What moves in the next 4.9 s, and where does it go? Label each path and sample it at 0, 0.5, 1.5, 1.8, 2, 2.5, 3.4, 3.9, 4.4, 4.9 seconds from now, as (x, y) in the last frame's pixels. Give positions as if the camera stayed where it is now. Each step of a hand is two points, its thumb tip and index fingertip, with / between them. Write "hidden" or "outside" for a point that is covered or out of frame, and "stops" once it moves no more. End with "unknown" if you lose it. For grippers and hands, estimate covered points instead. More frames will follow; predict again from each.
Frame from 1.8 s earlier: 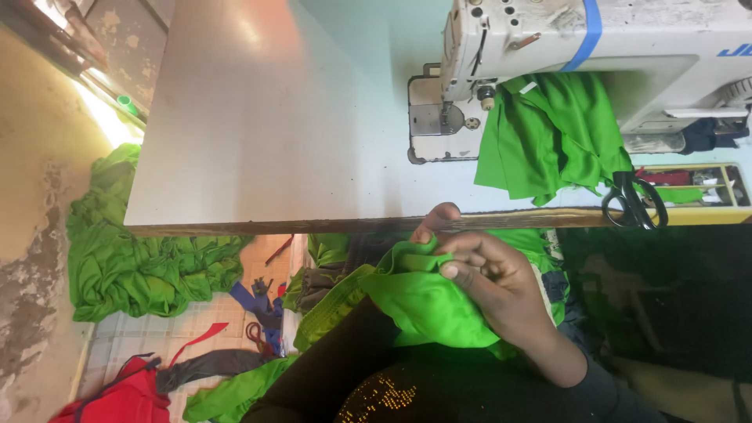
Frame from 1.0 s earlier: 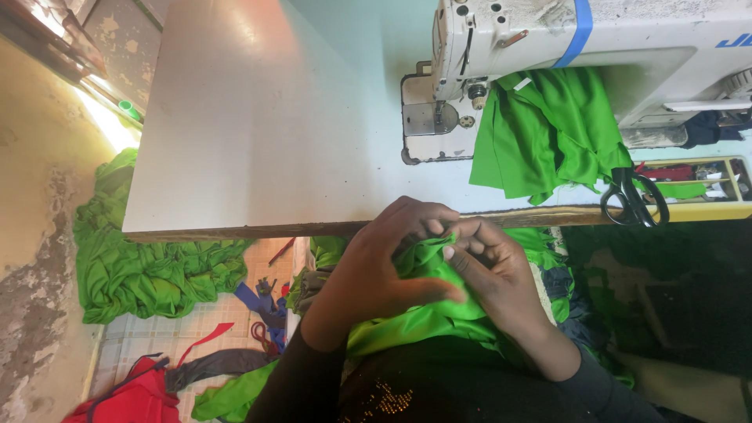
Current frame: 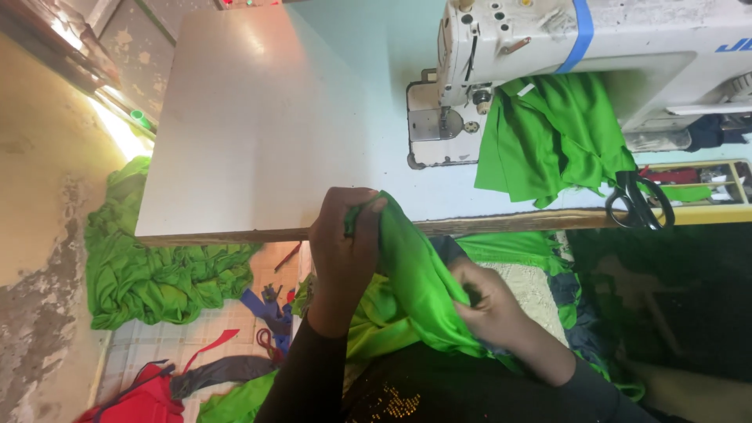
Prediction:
green garment with grey panels: (421, 288) (422, 283) (441, 251) (443, 226) (434, 225) (429, 223) (437, 222) (414, 244) stops
left hand: (373, 202)/(373, 200) (358, 199)/(361, 196) (431, 144)/(426, 143) (440, 101)/(438, 93) (442, 100)/(439, 92) (431, 78)/(434, 72) (414, 246)/(424, 227) (405, 241)/(418, 239) (410, 249)/(415, 241) (421, 251)/(424, 245)
right hand: (455, 298)/(460, 300) (460, 265)/(455, 261) (457, 221)/(458, 205) (455, 172)/(457, 170) (449, 181)/(451, 178) (450, 151)/(447, 147) (466, 224)/(437, 262) (420, 285)/(414, 298) (457, 229)/(446, 225) (463, 220)/(450, 207)

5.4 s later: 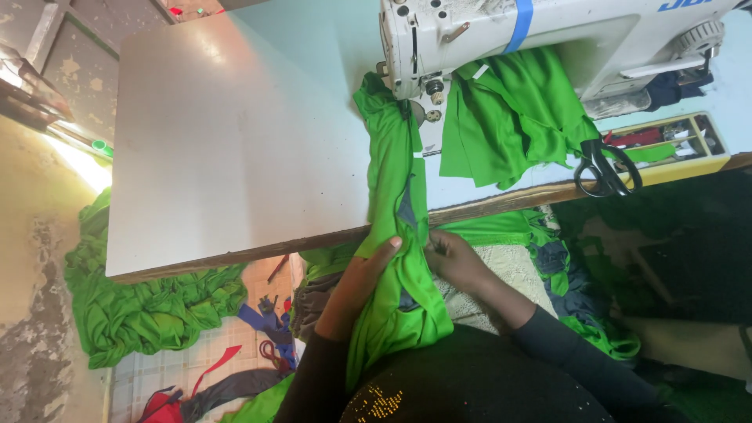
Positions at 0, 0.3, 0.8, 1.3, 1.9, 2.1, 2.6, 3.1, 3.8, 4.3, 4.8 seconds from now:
green garment with grey panels: (397, 235) (413, 239) (413, 222) (417, 219) (416, 216) (418, 218) (417, 219) (404, 214) stops
left hand: (411, 245)/(406, 239) (438, 223)/(397, 180) (407, 223)/(413, 185) (421, 200)/(425, 186) (403, 190)/(406, 180) (427, 196)/(418, 183) (410, 194)/(414, 181) (403, 135)/(406, 132) (409, 171)/(403, 156) (405, 165)/(405, 144) (419, 181)/(413, 164)
right hand: (420, 253)/(417, 254) (408, 256)/(406, 257) (420, 262)/(419, 261) (422, 258)/(423, 255) (435, 237)/(427, 230) (431, 247)/(427, 227) (425, 263)/(427, 240) (426, 197)/(421, 184) (428, 206)/(419, 180) (429, 207)/(421, 183) (447, 188)/(446, 175)

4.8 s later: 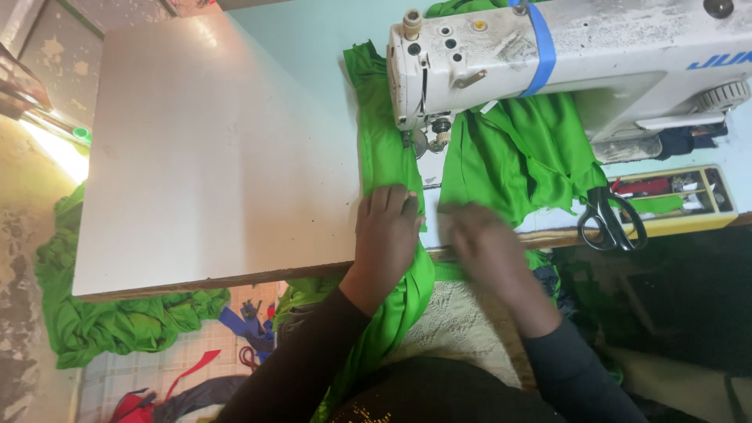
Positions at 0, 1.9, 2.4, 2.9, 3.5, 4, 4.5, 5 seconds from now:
green garment with grey panels: (399, 253) (390, 246) (365, 272) (365, 295) (395, 306) (375, 330) (399, 326) (272, 354)
left hand: (417, 220)/(412, 203) (413, 195)/(394, 182) (377, 255)/(368, 258) (377, 258)/(372, 262) (388, 308)/(390, 311) (333, 345)/(324, 281) (416, 406)/(454, 306) (190, 320)/(212, 306)

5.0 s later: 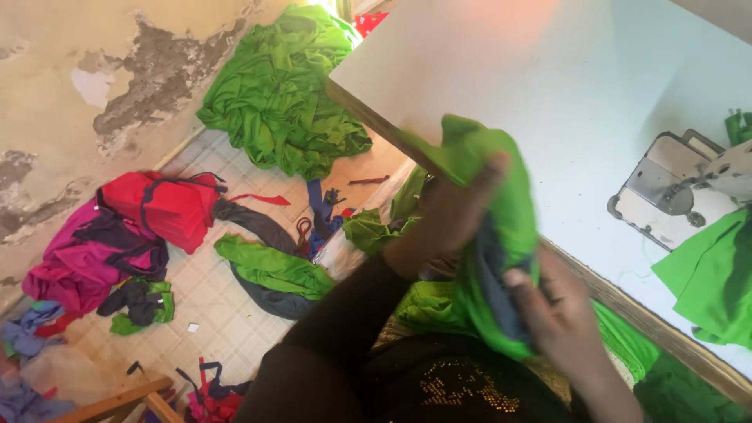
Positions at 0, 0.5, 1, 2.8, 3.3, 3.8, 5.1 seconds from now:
green garment with grey panels: (493, 241) (319, 202) (247, 149) hidden (367, 269) stops
green garment with grey panels: (623, 341) (623, 341) (623, 341) (493, 247) (619, 225) (503, 250) (435, 206)
left hand: (492, 162)/(492, 167) (143, 83)/(181, 80) (146, 87)/(139, 99) unknown
right hand: (514, 279)/(505, 266) (538, 311)/(520, 295) (621, 298)/(616, 285) (644, 381)/(697, 372) outside (595, 339)/(616, 312) outside

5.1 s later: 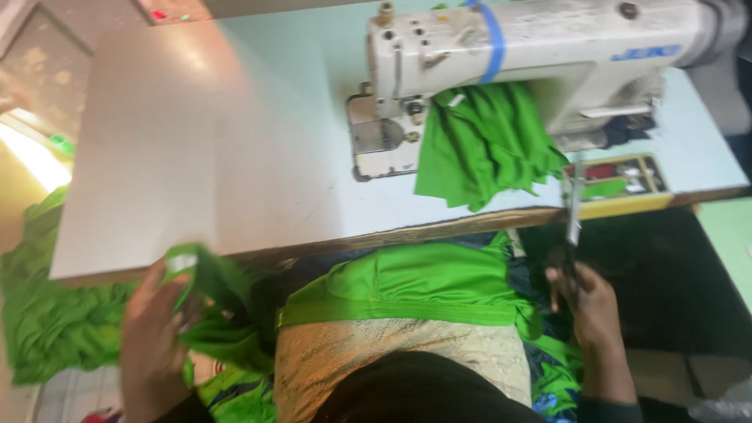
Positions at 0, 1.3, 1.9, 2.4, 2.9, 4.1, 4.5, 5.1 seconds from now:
green garment with grey panels: (217, 308) (270, 313) (251, 310) (276, 299) (275, 292) hidden hidden (416, 169)
black-handled scissors: (571, 241) (339, 327) (358, 309) (357, 294) (352, 297) (550, 190) (550, 201) (550, 201)
left hand: (185, 277)/(185, 257) (290, 317)/(301, 274) (247, 275)/(273, 260) (283, 278)/(281, 271) (297, 283)/(311, 281) unknown
right hand: (546, 274)/(551, 282) (398, 363)/(363, 355) (377, 359)/(375, 318) (370, 349)/(383, 322) (367, 346)/(395, 328) (541, 213)/(564, 207) (300, 308)/(297, 232) (613, 168)/(614, 162)

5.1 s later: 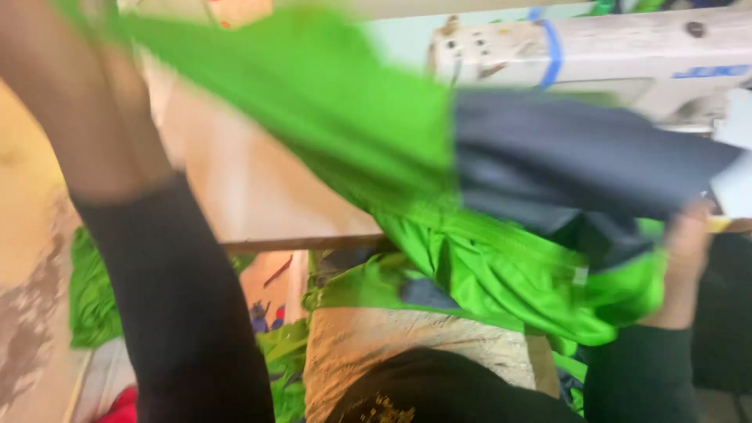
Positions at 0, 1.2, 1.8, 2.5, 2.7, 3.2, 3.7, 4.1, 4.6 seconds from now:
green garment with grey panels: (458, 176) (402, 251) (405, 254) (405, 255) (408, 259) (418, 266) (398, 270) (310, 297) (412, 276)
right hand: (665, 186)/(667, 181) (459, 298)/(460, 294) (448, 235)/(456, 229) (447, 282)/(462, 262) (453, 276)/(464, 264) (477, 297)/(482, 291) (404, 325)/(389, 342) (471, 196)/(469, 215) (500, 242)/(505, 200)

